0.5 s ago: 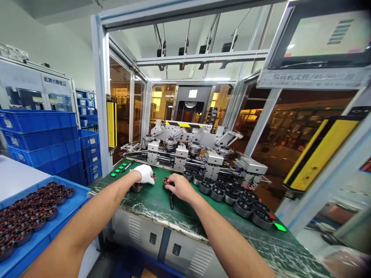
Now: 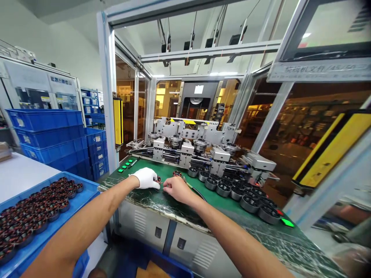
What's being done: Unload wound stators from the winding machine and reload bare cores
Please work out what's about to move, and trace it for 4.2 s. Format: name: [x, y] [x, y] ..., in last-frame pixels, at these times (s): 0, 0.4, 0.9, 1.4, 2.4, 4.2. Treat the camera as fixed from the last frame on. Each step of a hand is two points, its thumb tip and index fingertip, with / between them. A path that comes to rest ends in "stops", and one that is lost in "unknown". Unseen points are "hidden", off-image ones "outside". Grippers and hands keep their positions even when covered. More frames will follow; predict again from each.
copper-wound stator: [177, 175] [177, 175] [177, 175] [177, 176] [171, 246] [122, 260]
left hand: [160, 188]/[154, 184] [160, 188]/[155, 184] [170, 175]/[170, 168] [175, 186]/[178, 175] [166, 250]/[176, 222] outside/[131, 246]
right hand: [163, 189]/[164, 189] [170, 192]/[169, 192] [186, 170]/[189, 173] [175, 179]/[179, 183] [182, 248]/[191, 245] [176, 212]/[187, 191]

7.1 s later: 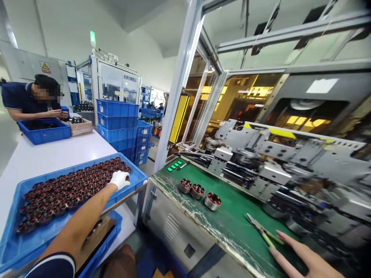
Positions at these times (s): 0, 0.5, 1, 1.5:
copper-wound stator: [185, 185] [185, 185] [181, 178] [204, 251]
copper-wound stator: [126, 178] [128, 165] [136, 165] [136, 165]
green and black handled cutting pliers: [264, 233] [264, 234] [262, 225] [330, 250]
left hand: [134, 172]/[130, 172] [135, 163]/[129, 161] [186, 184]/[187, 172] [208, 255]/[224, 243]
right hand: [270, 246]/[270, 233] [269, 242]/[269, 233] [270, 239]/[266, 231] [230, 274]/[235, 272]

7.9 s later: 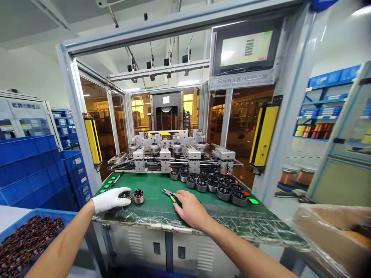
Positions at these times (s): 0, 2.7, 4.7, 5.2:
copper-wound stator: [125, 196] [115, 268] outside [47, 232]
green and black handled cutting pliers: [173, 198] [155, 204] hidden hidden
left hand: [128, 203]/[131, 191] outside/[114, 249] outside [56, 223]/[51, 221]
right hand: [175, 203]/[173, 196] [156, 230]/[161, 242] unknown

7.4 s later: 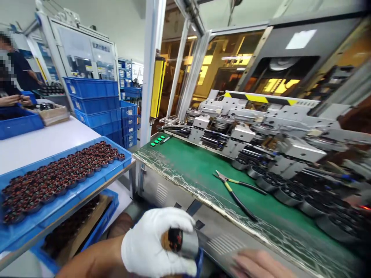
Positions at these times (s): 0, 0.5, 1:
copper-wound stator: [182, 242] [180, 235] [160, 209]
left hand: [201, 274]/[196, 235] [184, 244]/[189, 222] [163, 216]/[162, 195]

